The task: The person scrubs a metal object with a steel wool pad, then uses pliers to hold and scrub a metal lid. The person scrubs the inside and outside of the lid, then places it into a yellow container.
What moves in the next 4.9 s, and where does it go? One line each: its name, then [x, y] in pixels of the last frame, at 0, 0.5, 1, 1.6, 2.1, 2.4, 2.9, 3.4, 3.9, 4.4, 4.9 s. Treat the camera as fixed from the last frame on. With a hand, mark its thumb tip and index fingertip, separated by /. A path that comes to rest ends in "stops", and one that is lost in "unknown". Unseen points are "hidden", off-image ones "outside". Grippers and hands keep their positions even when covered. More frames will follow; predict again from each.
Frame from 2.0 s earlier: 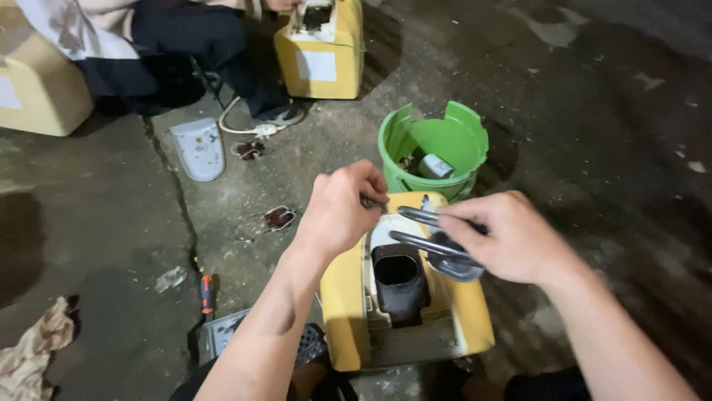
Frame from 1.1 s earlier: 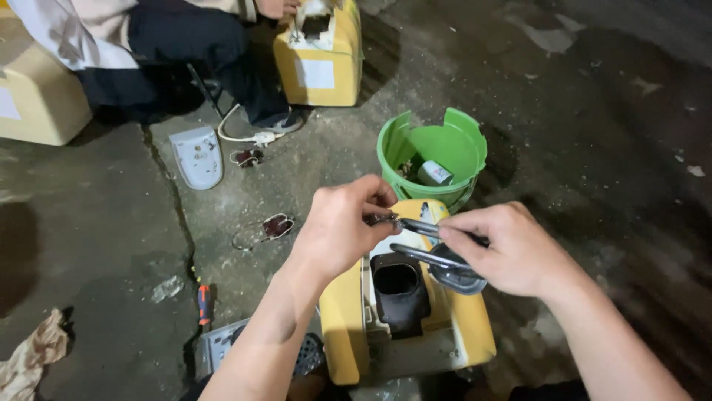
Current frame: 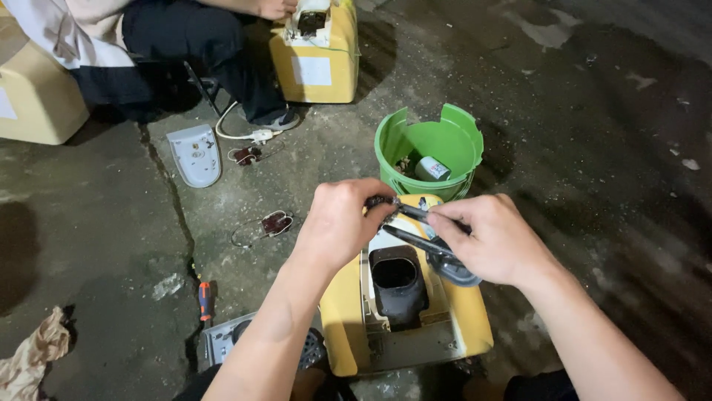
metal heating element with oval flange: [434, 244] [429, 242] [428, 240] [431, 241] [424, 241] [423, 239] [426, 236] [427, 236] [452, 208] [483, 211] [489, 212]
steel wool pad: [382, 205] [379, 203] [372, 196] [382, 199] [377, 203] [374, 203] [376, 197] [379, 200] [405, 214] [429, 220] [428, 211]
left hand: [384, 211]/[394, 196] [375, 208]/[379, 194] [372, 204]/[374, 194] [383, 209]/[383, 198] [373, 210]/[378, 202] [375, 213]/[377, 202] [381, 202]/[381, 196] [381, 207]/[384, 198] [410, 216]/[416, 200] [434, 223]/[439, 217] [424, 202]/[406, 196]
right hand: [439, 222]/[426, 231] [442, 214]/[425, 212] [439, 215]/[423, 212] [436, 214]/[422, 214] [439, 214]/[421, 211] [438, 212]/[422, 210] [436, 212]/[420, 214] [440, 211]/[421, 206] [476, 161]/[468, 165] [540, 159]/[535, 185] [544, 183]/[538, 186]

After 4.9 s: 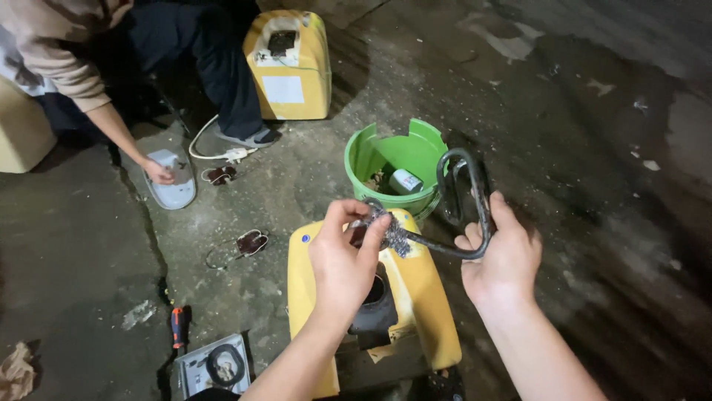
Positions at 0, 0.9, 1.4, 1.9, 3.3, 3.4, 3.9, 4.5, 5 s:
metal heating element with oval flange: [451, 228] [445, 243] [438, 237] [418, 227] [414, 224] [419, 224] [446, 213] [397, 213] [429, 218]
steel wool pad: [388, 231] [408, 256] [404, 252] [378, 243] [359, 230] [347, 228] [341, 217] [329, 232] [329, 239]
left hand: [384, 221]/[366, 216] [413, 272]/[411, 244] [393, 263]/[403, 233] [367, 239]/[381, 228] [365, 242]/[372, 233] [342, 229]/[346, 218] [336, 222]/[337, 212] [322, 243]/[323, 243] [336, 238]/[335, 243]
right hand: [500, 199]/[494, 201] [488, 217]/[482, 217] [478, 210]/[472, 207] [457, 190]/[448, 213] [452, 184]/[437, 194] [465, 179]/[443, 186] [486, 179]/[474, 180] [438, 180]/[425, 188] [494, 181]/[470, 180]

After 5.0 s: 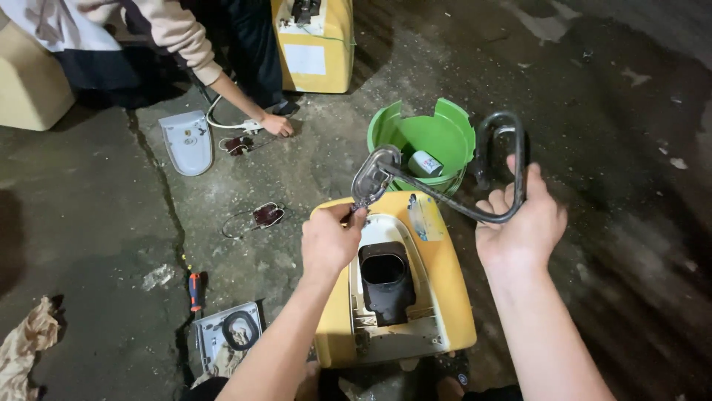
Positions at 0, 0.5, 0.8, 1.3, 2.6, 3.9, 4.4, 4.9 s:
metal heating element with oval flange: [462, 198] [441, 194] [419, 198] [414, 223] [387, 197] [413, 211] stops
steel wool pad: [352, 214] [352, 192] [331, 181] [339, 169] hidden [366, 193] [372, 201] [385, 201]
left hand: [360, 214]/[357, 219] [352, 201]/[347, 203] [344, 188]/[336, 193] [351, 178]/[333, 170] [369, 211]/[371, 203] [363, 201]/[367, 177] [380, 210]/[371, 202] [385, 211]/[383, 205]
right hand: [536, 163]/[511, 161] [494, 158]/[476, 170] [477, 204]/[458, 192] [446, 232]/[439, 220] [426, 226]/[424, 256] [433, 199]/[431, 207] [427, 206]/[416, 207] [429, 206]/[421, 206]

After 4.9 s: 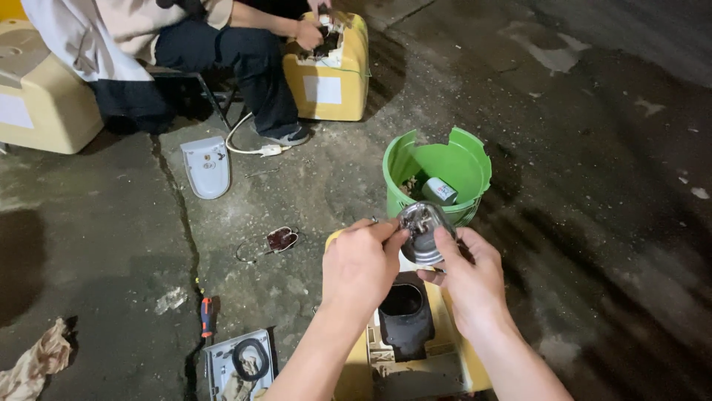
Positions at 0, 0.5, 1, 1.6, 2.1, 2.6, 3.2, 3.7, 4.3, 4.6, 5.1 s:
metal heating element with oval flange: [424, 235] [428, 236] [420, 239] [417, 239] [417, 233] [406, 250] [423, 242] [423, 236] [434, 230] [439, 225] [430, 229]
steel wool pad: [398, 227] [410, 229] [395, 235] [397, 235] [382, 242] [371, 229] [379, 235] [381, 239] [403, 243] [411, 248] [410, 249]
left hand: [398, 237]/[396, 231] [405, 246]/[405, 232] [393, 243]/[393, 227] [393, 246]/[393, 230] [381, 259]/[397, 237] [372, 240]/[375, 223] [378, 248]/[383, 232] [387, 248]/[386, 233] [410, 249]/[409, 238] [419, 250]/[419, 241] [412, 253]/[409, 252]
right hand: [441, 232]/[433, 231] [447, 233]/[437, 238] [433, 233]/[422, 235] [429, 239]/[420, 243] [441, 230]/[429, 233] [423, 233]/[421, 238] [447, 230]/[435, 235] [445, 225]/[433, 233] [461, 224]/[453, 231] [463, 223]/[452, 232] [449, 239]/[441, 244]

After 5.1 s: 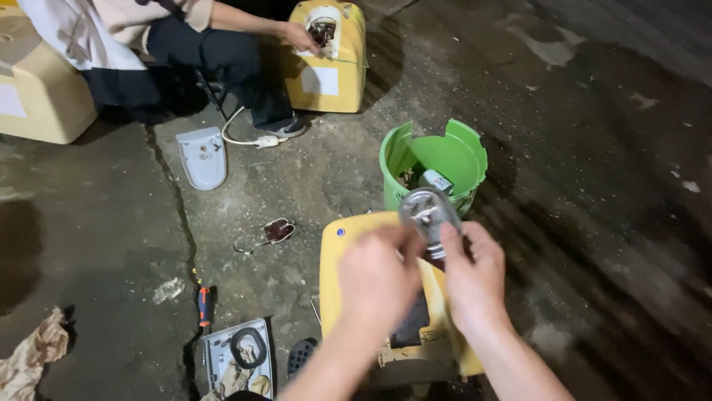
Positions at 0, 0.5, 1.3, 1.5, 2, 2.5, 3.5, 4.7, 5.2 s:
steel wool pad: [409, 242] hidden hidden hidden [425, 240] [362, 219] hidden [397, 255] [403, 238]
left hand: [412, 246]/[409, 245] [423, 252]/[424, 242] [435, 250]/[431, 241] [430, 241]/[427, 235] [420, 251]/[424, 241] [363, 224]/[365, 218] [432, 242]/[429, 234] [407, 268]/[409, 256] [421, 242]/[415, 232]
right hand: [448, 233]/[440, 238] [450, 231]/[440, 239] [457, 224]/[448, 236] [442, 227]/[434, 233] [460, 230]/[452, 227] [479, 221]/[458, 219] [446, 243]/[430, 240] [479, 219]/[464, 223] [475, 219]/[465, 221]

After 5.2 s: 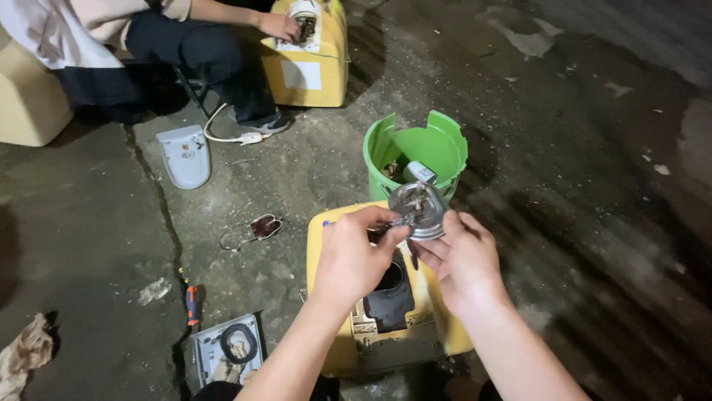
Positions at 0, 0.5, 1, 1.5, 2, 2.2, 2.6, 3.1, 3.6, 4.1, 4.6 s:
metal heating element with oval flange: [419, 214] [408, 219] [416, 212] [415, 207] [419, 206] [409, 203] [417, 206] [395, 210] [400, 212] [386, 217] [382, 283]
steel wool pad: [385, 228] [363, 205] [376, 230] [375, 213] [389, 232] [370, 195] [389, 221] [367, 215] [373, 228] [351, 206] [366, 251]
left hand: [402, 231]/[396, 222] [371, 204]/[364, 203] [384, 219]/[382, 227] [378, 202]/[382, 216] [389, 215]/[396, 229] [370, 202]/[379, 217] [387, 214]/[395, 228] [367, 208]/[376, 217] [368, 205]/[375, 227] [361, 210]/[360, 231] [376, 266]/[359, 270]
right hand: [454, 207]/[446, 210] [442, 213]/[436, 210] [454, 203]/[441, 207] [453, 204]/[440, 210] [459, 206]/[443, 211] [447, 210]/[430, 212] [454, 208]/[436, 212] [430, 209]/[412, 214] [422, 214]/[410, 222] [396, 233]/[390, 252] [419, 241]/[420, 237]

